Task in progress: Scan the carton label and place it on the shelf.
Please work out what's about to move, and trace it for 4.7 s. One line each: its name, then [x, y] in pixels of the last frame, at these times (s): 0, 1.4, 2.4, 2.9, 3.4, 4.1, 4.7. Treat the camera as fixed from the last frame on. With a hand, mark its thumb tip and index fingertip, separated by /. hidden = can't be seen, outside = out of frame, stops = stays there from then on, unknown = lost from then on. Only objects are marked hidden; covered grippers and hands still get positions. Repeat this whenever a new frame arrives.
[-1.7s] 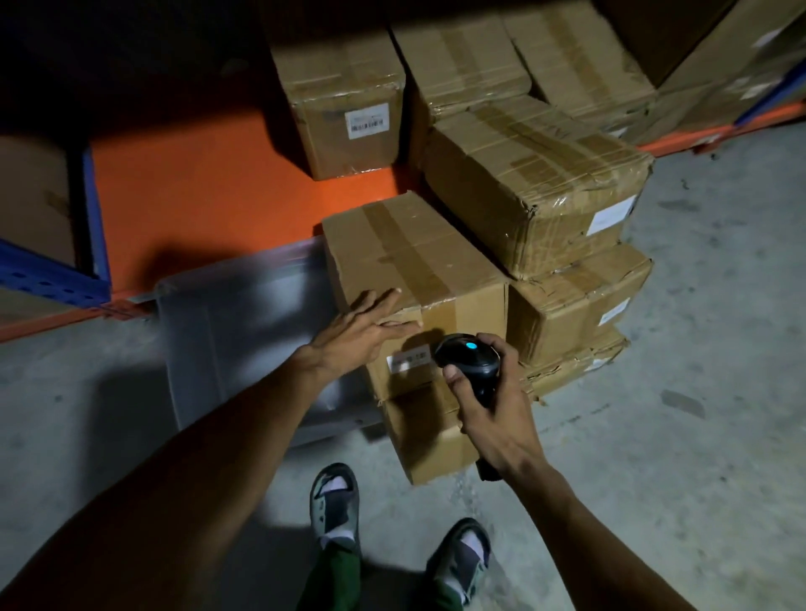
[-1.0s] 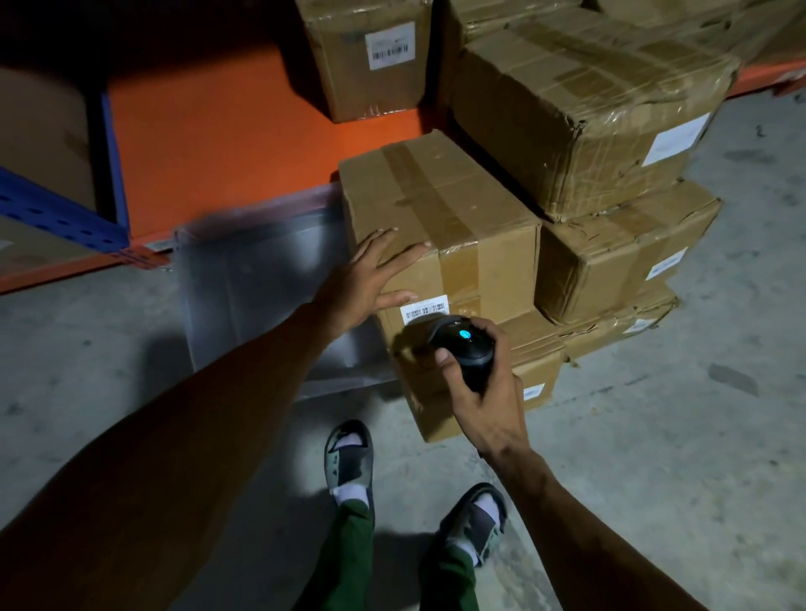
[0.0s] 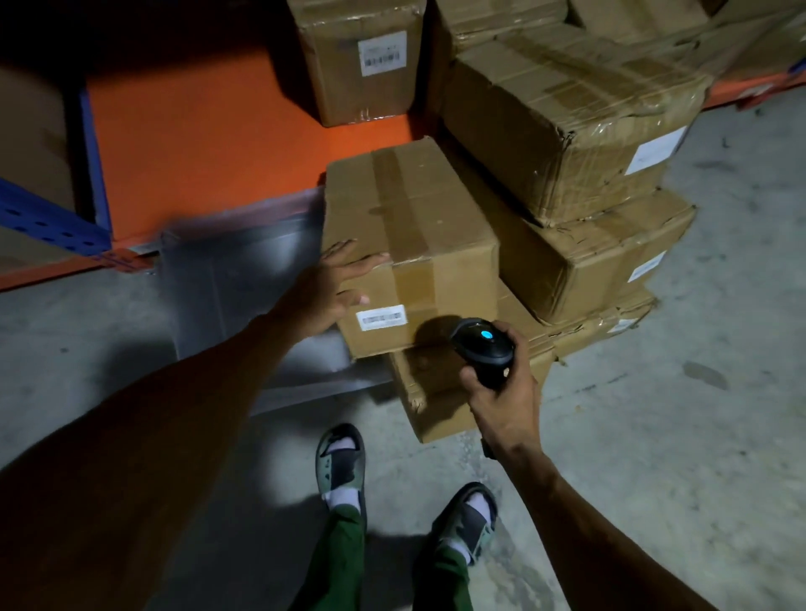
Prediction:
black handheld barcode scanner: [486, 357] [503, 336] stops
taped carton with barcode label at left: [408, 246] [351, 252] [363, 262] hidden hidden hidden hidden
left hand: [365, 301]/[384, 249] [326, 309]/[306, 261] [280, 260]/[244, 210] unknown
right hand: [462, 375]/[489, 325] [390, 265]/[431, 228] [467, 240]/[495, 193] unknown

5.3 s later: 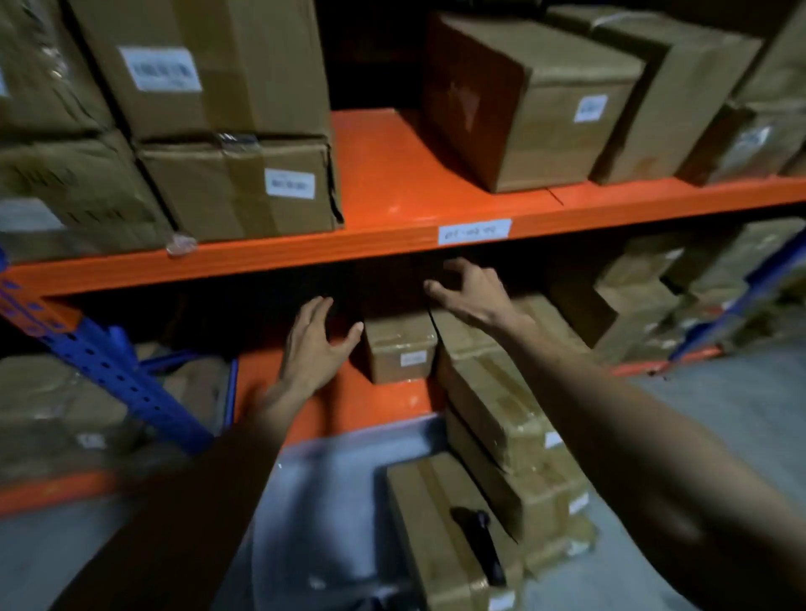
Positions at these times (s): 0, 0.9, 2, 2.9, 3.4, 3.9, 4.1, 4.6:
black handheld barcode scanner: [480, 542] [487, 539] [506, 530] [490, 505] [487, 498] [521, 439] [524, 409] [516, 402]
taped carton with barcode label at right: [451, 532] [463, 525] [456, 503] [451, 489] [447, 485] [448, 477] [448, 471] [448, 464]
left hand: [356, 330]/[328, 305] [468, 565]/[453, 556] [438, 494]/[434, 464] [440, 495]/[427, 453] [438, 494]/[427, 447] [435, 487]/[427, 440] [435, 481]/[425, 436] [431, 477]/[415, 433]
right hand: [426, 281]/[445, 271] [480, 526]/[498, 507] [495, 522]/[512, 505] [477, 498]/[494, 483] [480, 507]/[493, 480] [511, 435]/[529, 414] [516, 408]/[530, 385] [508, 406]/[527, 379]

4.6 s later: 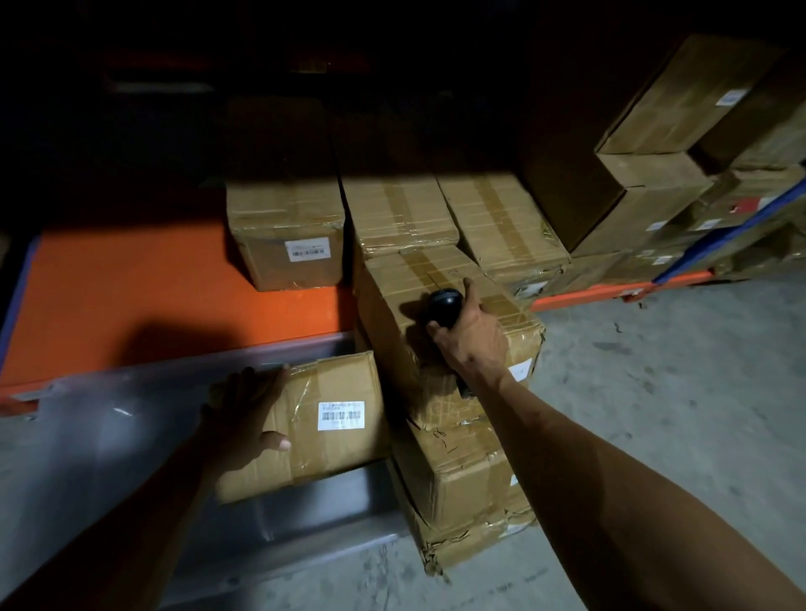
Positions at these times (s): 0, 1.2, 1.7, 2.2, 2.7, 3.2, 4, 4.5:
black handheld barcode scanner: [447, 317] [448, 336] stops
taped carton with barcode label at right: [302, 425] [306, 473] [251, 520] hidden hidden hidden hidden hidden
left hand: [290, 437]/[270, 364] [247, 446]/[247, 448] [163, 499]/[155, 486] unknown
right hand: [431, 324]/[471, 279] [351, 425]/[355, 412] [320, 437]/[326, 421] unknown

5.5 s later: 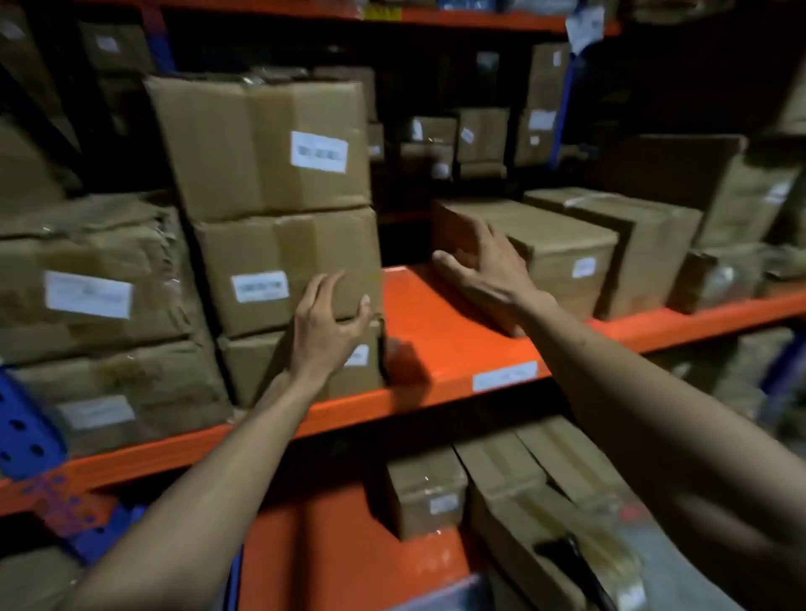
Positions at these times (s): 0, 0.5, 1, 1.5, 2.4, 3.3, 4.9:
black handheld barcode scanner: [579, 569] [579, 569] [579, 569] [575, 561] outside outside outside
worn, heavily taped carton with handwriting: [560, 548] [560, 548] [560, 548] [560, 548] [560, 548] [573, 564] [537, 580]
left hand: [358, 299]/[340, 278] [581, 524]/[547, 491] [593, 603]/[560, 581] [572, 607]/[553, 572] [599, 609]/[601, 563] outside/[603, 572] outside/[534, 591]
right hand: [438, 255]/[461, 219] [643, 453]/[641, 426] [605, 557]/[604, 533] [566, 560]/[575, 539] [667, 610]/[671, 582] outside/[675, 602] outside/[641, 588]

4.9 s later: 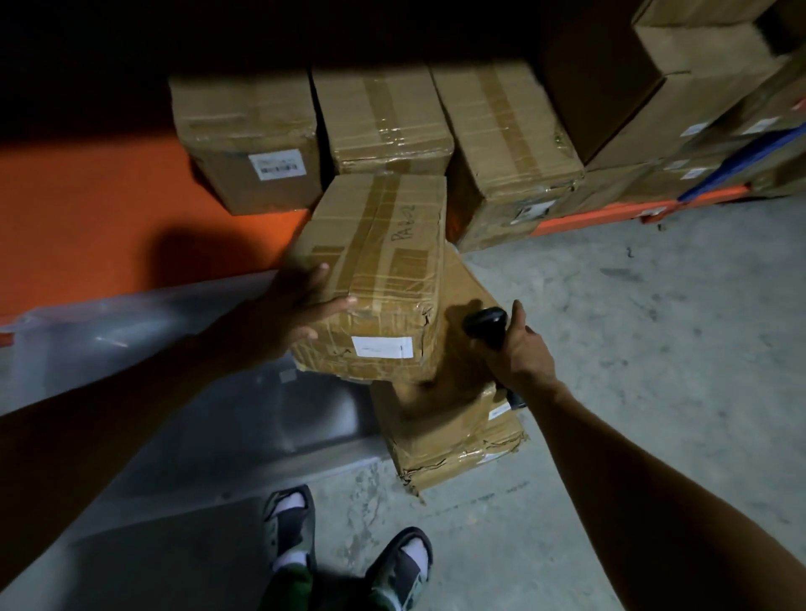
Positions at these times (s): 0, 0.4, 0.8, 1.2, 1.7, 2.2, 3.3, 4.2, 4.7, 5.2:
black handheld barcode scanner: [494, 340] [505, 365] [505, 365] [505, 365] [505, 365] [505, 365] [505, 365] [505, 365] [505, 365] [494, 353]
worn, heavily taped carton with handwriting: [371, 277] [364, 275] [364, 268] [342, 278] hidden hidden hidden hidden hidden hidden
left hand: [316, 321]/[341, 289] [325, 296]/[317, 257] [324, 280]/[305, 251] [283, 262]/[255, 229] unknown
right hand: [473, 337]/[518, 304] [382, 289]/[422, 255] [390, 281]/[417, 253] [393, 281]/[419, 242] unknown

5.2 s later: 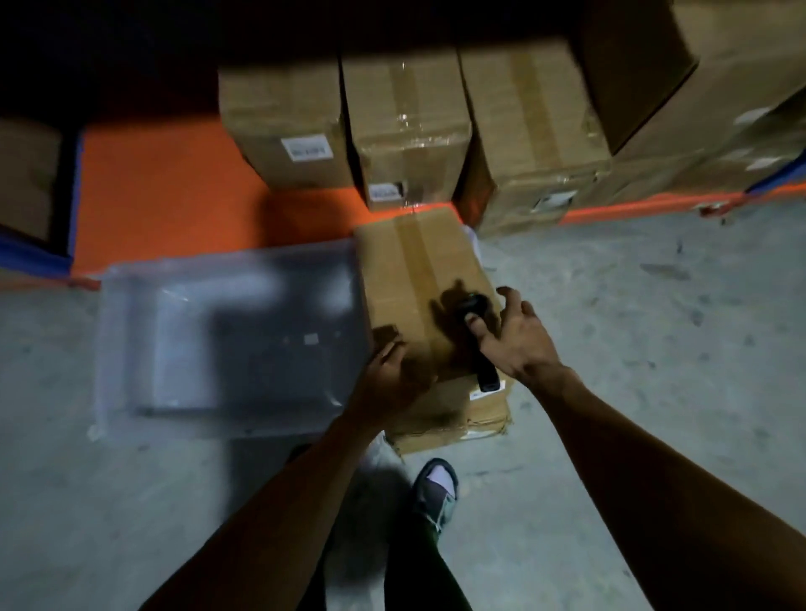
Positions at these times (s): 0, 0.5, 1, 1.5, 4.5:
black handheld barcode scanner: [480, 338] [492, 335] [531, 350] [517, 344] [464, 384]
long taped carton with barcode label: [426, 309] [425, 311] [435, 308] [430, 265] [422, 272]
left hand: [436, 371]/[415, 353] [436, 384]/[424, 352] [419, 314]/[417, 292] [413, 267]/[414, 207] [409, 269]/[415, 217]
right hand: [470, 319]/[501, 293] [478, 333]/[502, 299] [516, 356]/[552, 316] [493, 344]/[536, 308] [479, 190]/[511, 179]

